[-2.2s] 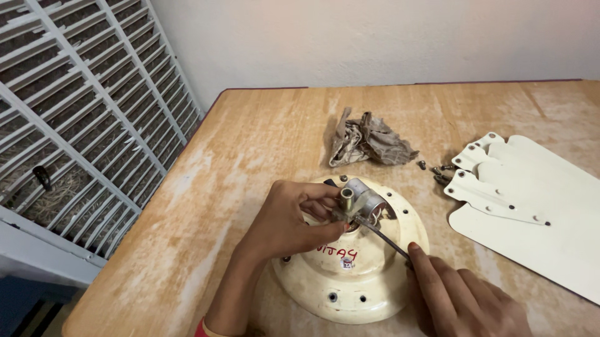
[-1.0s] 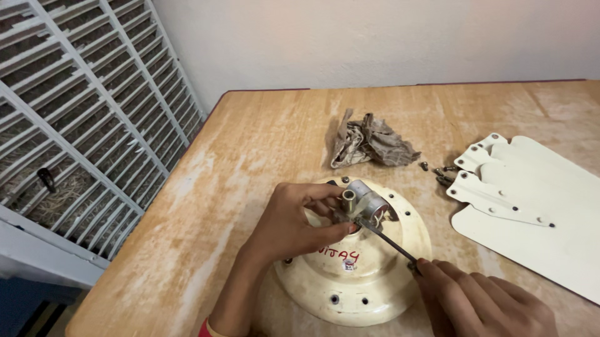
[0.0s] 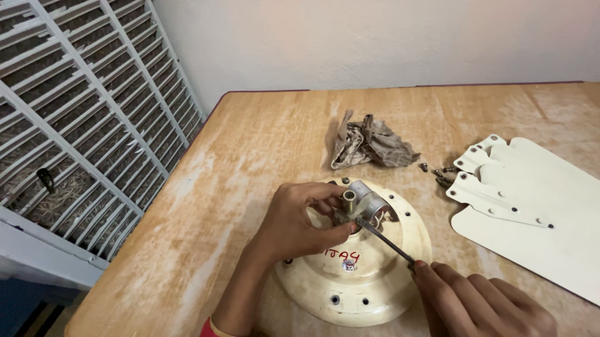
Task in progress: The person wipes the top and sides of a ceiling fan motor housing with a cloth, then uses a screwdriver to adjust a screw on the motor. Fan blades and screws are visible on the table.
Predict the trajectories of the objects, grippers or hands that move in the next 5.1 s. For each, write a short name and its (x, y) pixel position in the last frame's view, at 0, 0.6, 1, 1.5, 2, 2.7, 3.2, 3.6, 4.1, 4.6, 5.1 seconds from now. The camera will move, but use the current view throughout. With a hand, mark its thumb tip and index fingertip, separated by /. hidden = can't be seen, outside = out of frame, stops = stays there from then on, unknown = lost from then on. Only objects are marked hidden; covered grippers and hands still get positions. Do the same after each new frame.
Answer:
black-handled screwdriver: (408, 258) (409, 258) (408, 261) (400, 267) (400, 266) (402, 267) (398, 273) (399, 270) stops
left hand: (351, 228)/(347, 193) (349, 227)/(346, 192) (349, 229)/(346, 193) (348, 228)/(347, 192) (347, 228)/(347, 191) (347, 229)/(348, 193) (348, 227)/(351, 194) (347, 228)/(350, 196) (345, 228)/(349, 200) stops
right hand: (431, 281)/(430, 265) (438, 287)/(425, 262) (444, 299)/(421, 268) (434, 301)/(410, 275) (427, 305)/(414, 273) (430, 305)/(407, 279) (409, 316)/(410, 292) (429, 302)/(412, 285) (423, 301)/(415, 269) (440, 300)/(412, 278) (426, 301)/(421, 276)

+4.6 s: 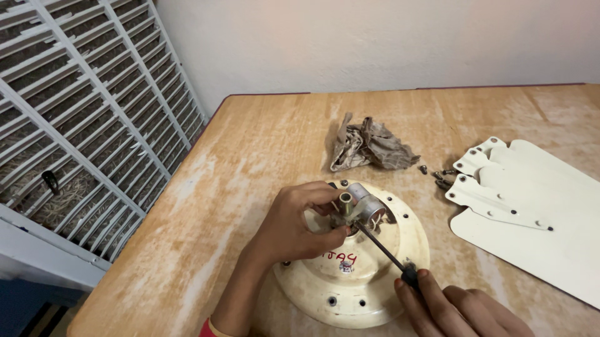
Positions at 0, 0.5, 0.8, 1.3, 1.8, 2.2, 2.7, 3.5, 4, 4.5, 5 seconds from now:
black-handled screwdriver: (402, 268) (400, 270) (398, 271) (400, 273) (399, 268) (403, 270) (401, 268) (400, 268) (411, 267) (407, 251) (417, 263)
left hand: (343, 231)/(345, 208) (345, 231)/(347, 205) (346, 230)/(347, 203) (348, 230)/(350, 204) (349, 230)/(347, 205) (346, 229)/(349, 201) (346, 230)/(349, 201) (341, 228)/(349, 199) (345, 229)/(345, 196) (348, 223)/(349, 196) (347, 232)/(344, 188)
right hand: (438, 302)/(410, 280) (424, 303)/(419, 278) (433, 304)/(403, 284) (424, 315)/(419, 295) (422, 305)/(411, 266) (438, 306)/(412, 278) (434, 307)/(406, 282) (417, 285)/(408, 271) (448, 317)/(425, 284) (417, 265)/(426, 254) (432, 279)/(438, 269)

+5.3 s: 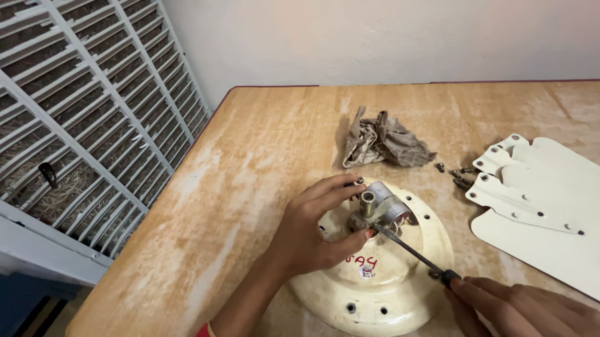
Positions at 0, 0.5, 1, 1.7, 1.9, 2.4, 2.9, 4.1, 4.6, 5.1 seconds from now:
black-handled screwdriver: (438, 270) (431, 268) (430, 270) (426, 274) (429, 269) (426, 273) (428, 272) stops
left hand: (365, 236)/(363, 188) (363, 235)/(360, 204) (363, 236)/(355, 212) stops
right hand: (455, 293)/(466, 281) (446, 303)/(454, 281) (476, 318)/(449, 288) (453, 310)/(430, 287) (456, 299)/(451, 276) (461, 313)/(430, 290) (468, 312)/(438, 286) (455, 321)/(440, 282) (452, 312)/(447, 280) (448, 309)/(447, 278)

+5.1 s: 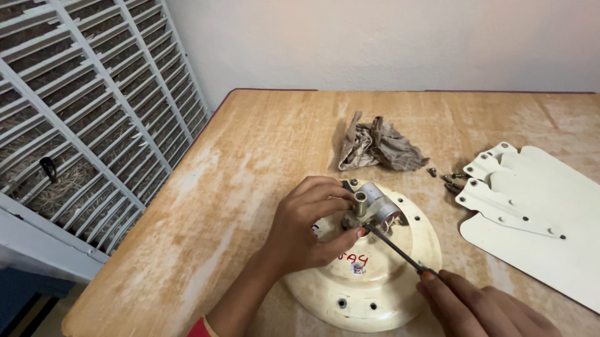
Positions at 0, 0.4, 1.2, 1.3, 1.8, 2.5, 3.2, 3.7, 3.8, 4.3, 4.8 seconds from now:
black-handled screwdriver: (416, 267) (418, 268) (418, 269) (419, 268) (417, 267) (418, 268) (424, 264) (430, 263) (430, 263) (428, 263) (417, 265)
right hand: (434, 306)/(433, 276) (458, 302)/(421, 278) (463, 305)/(428, 278) (461, 313)/(432, 281) (466, 300)/(434, 274) (455, 303)/(432, 270) (442, 285)/(445, 255) (445, 288)/(442, 259) (443, 290)/(439, 256) (443, 290)/(440, 256) (442, 297)/(428, 272)

